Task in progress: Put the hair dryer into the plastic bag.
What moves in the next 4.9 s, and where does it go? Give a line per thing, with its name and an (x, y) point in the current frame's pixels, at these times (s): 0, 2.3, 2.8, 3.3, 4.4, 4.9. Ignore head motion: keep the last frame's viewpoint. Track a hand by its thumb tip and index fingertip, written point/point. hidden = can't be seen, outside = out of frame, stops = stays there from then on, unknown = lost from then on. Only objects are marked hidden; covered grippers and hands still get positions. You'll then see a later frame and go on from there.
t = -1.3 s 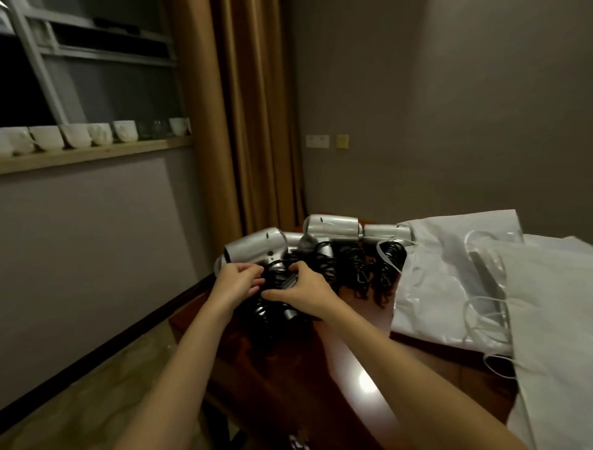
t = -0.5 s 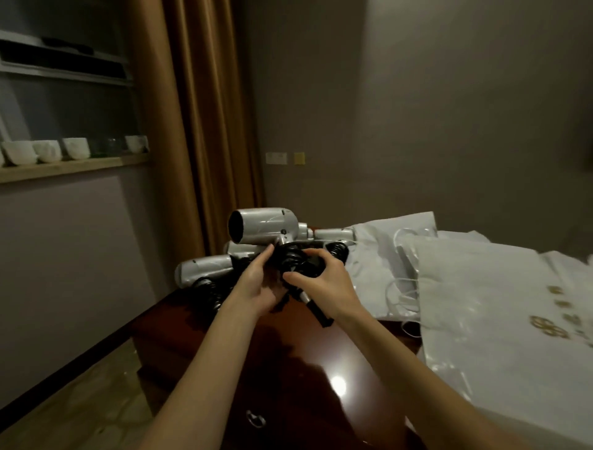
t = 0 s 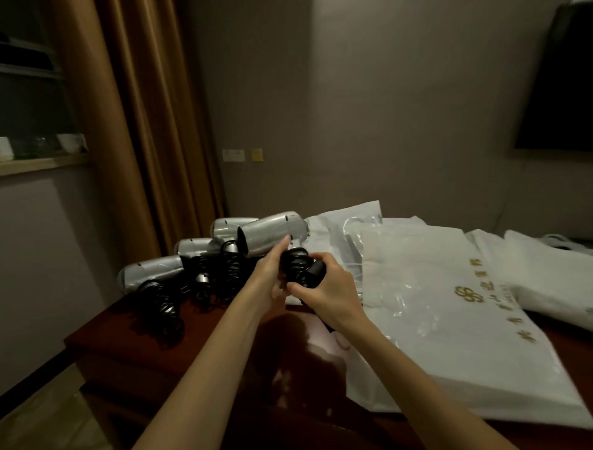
silver hair dryer with black cord: (283, 249) (435, 276) hidden hidden hidden hidden
white plastic bag with gold logo: (449, 315) (508, 335) (470, 329) (475, 339) (374, 243) (384, 251)
left hand: (294, 243)/(302, 258) (465, 296)/(462, 298) (353, 290)/(349, 310) (422, 323)/(399, 310) (359, 228)/(354, 217) (390, 217)/(382, 201)
right hand: (288, 283)/(305, 254) (486, 278)/(471, 282) (394, 333)/(386, 309) (486, 318)/(499, 319) (389, 239)/(404, 228) (448, 247)/(452, 252)

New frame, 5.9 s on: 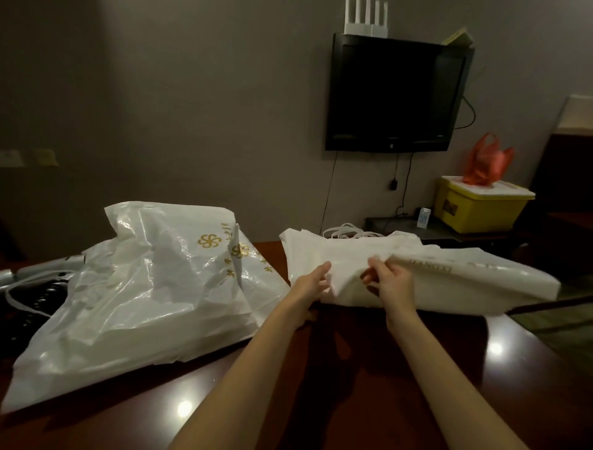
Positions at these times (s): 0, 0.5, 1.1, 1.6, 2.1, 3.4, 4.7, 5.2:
silver hair dryer with black cord: (51, 276) (51, 276) (51, 276) (51, 276) (51, 276) (49, 249) outside outside
white plastic bag with gold logo: (422, 276) (363, 273) (229, 305) (191, 293) (218, 327) (247, 311) stops
left hand: (329, 266)/(324, 283) (298, 270)/(296, 253) (96, 310)/(117, 295) (4, 358)/(40, 354) (55, 392)/(61, 394) (32, 260)/(43, 271) outside outside
right hand: (369, 259)/(364, 273) (352, 262)/(342, 256) (241, 350)/(234, 344) (213, 265)/(219, 259) (8, 326)/(3, 301) (37, 264)/(37, 273) outside outside

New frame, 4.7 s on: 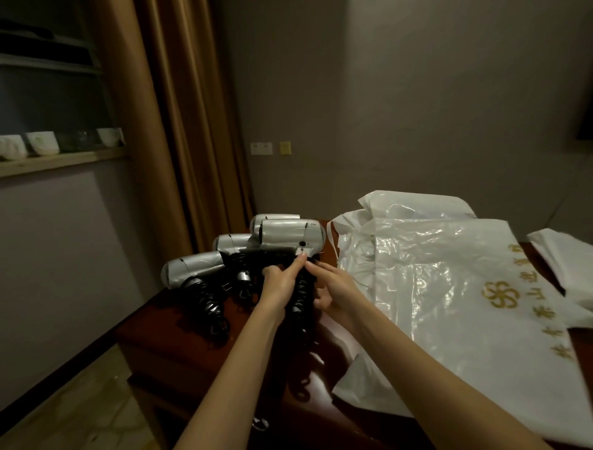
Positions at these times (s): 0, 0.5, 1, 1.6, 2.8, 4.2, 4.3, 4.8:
silver hair dryer with black cord: (298, 246) (289, 260) (314, 265) (351, 280) (517, 317) hidden hidden hidden
white plastic bag with gold logo: (459, 311) (459, 311) (450, 312) (480, 329) (527, 341) (547, 352) (543, 349) (514, 361)
left hand: (307, 247)/(285, 264) (285, 266)/(301, 272) (326, 275)/(324, 272) (356, 286)/(356, 286) (489, 298)/(531, 308) (503, 337)/(489, 307) (504, 342)/(495, 313) (463, 327)/(435, 334)
right hand: (303, 266)/(297, 262) (299, 274)/(302, 258) (367, 296)/(397, 282) (420, 353)/(461, 358) outside/(576, 316) (518, 376)/(492, 347) (522, 354)/(509, 351) (544, 341)/(535, 339)

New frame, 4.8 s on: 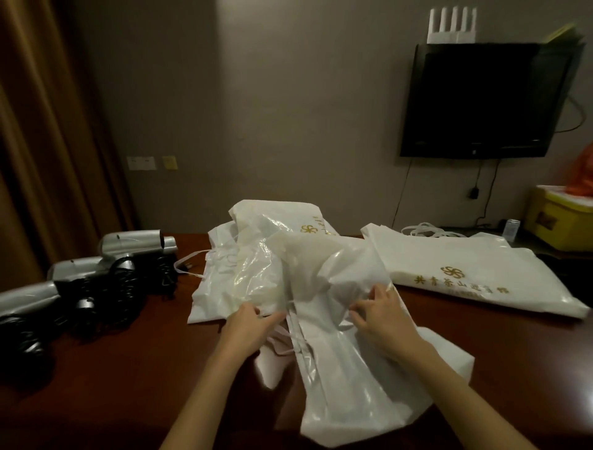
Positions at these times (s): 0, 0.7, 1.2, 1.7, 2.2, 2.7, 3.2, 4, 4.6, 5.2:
white plastic bag with gold logo: (352, 329) (371, 321) (297, 241) (225, 256) (226, 256) (211, 256) stops
white plastic bag with gold logo: (473, 271) (473, 271) (473, 271) (473, 271) (473, 271) (473, 271) (469, 259) (477, 269) (462, 275) (355, 238)
left hand: (289, 308)/(271, 319) (368, 332)/(337, 279) (288, 239)/(283, 212) (208, 263)/(206, 243) (201, 243)/(197, 237) (349, 268)/(345, 263) (392, 270)/(388, 268) (388, 258)/(379, 262) (366, 253)/(361, 263) (316, 244)/(311, 232)
right hand: (346, 306)/(346, 306) (368, 315)/(367, 292) (309, 230)/(312, 226) (213, 240)/(251, 225) (215, 251)/(219, 229) (368, 268)/(369, 278) (433, 272)/(431, 279) (423, 267)/(417, 276) (409, 256)/(414, 254) (379, 225)/(368, 225)

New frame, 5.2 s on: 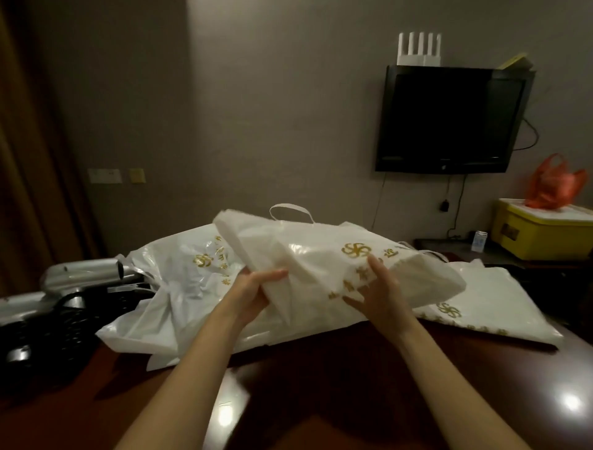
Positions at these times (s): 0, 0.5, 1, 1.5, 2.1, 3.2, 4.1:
silver hair dryer with black cord: outside outside outside outside outside outside (4, 364)
white plastic bag with gold logo: (334, 269) (313, 218) (291, 310) (270, 281) (294, 328) (247, 308) (247, 308)
left hand: (292, 276)/(288, 260) (248, 277)/(260, 273) (246, 294)/(243, 306) (230, 282)/(228, 291) (254, 362)/(252, 378) outside (16, 372)/(43, 368)
right hand: (359, 256)/(347, 254) (340, 230)/(327, 222) (337, 278)/(340, 283) (300, 245)/(311, 241) (244, 333)/(242, 310) outside (11, 426)/(21, 384)

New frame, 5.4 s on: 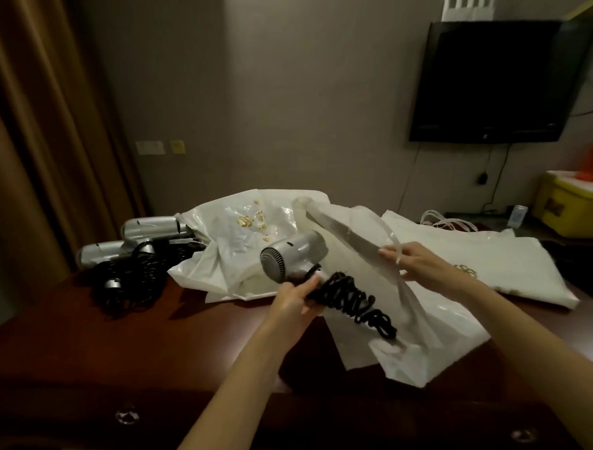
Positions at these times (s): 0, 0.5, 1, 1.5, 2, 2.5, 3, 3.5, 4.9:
silver hair dryer with black cord: (309, 271) (380, 287) hidden hidden hidden hidden hidden hidden hidden
white plastic bag with gold logo: (394, 292) (418, 311) (402, 310) (396, 317) (389, 329) (392, 325) (362, 310) (286, 222) (272, 229)
left hand: (318, 278)/(327, 281) (392, 291)/(384, 294) (291, 281)/(294, 286) (352, 320)/(349, 304) (345, 322)/(307, 301) (387, 308)/(350, 291) (356, 302)/(334, 268) (282, 200)/(267, 177) (389, 252)/(378, 244)
right hand: (378, 251)/(367, 263) (405, 258)/(397, 269) (347, 325)/(339, 306) (382, 301)/(377, 280) (387, 306)/(406, 309) (397, 301)/(399, 302) (364, 290)/(392, 271) (293, 199)/(315, 188) (439, 266)/(436, 275)

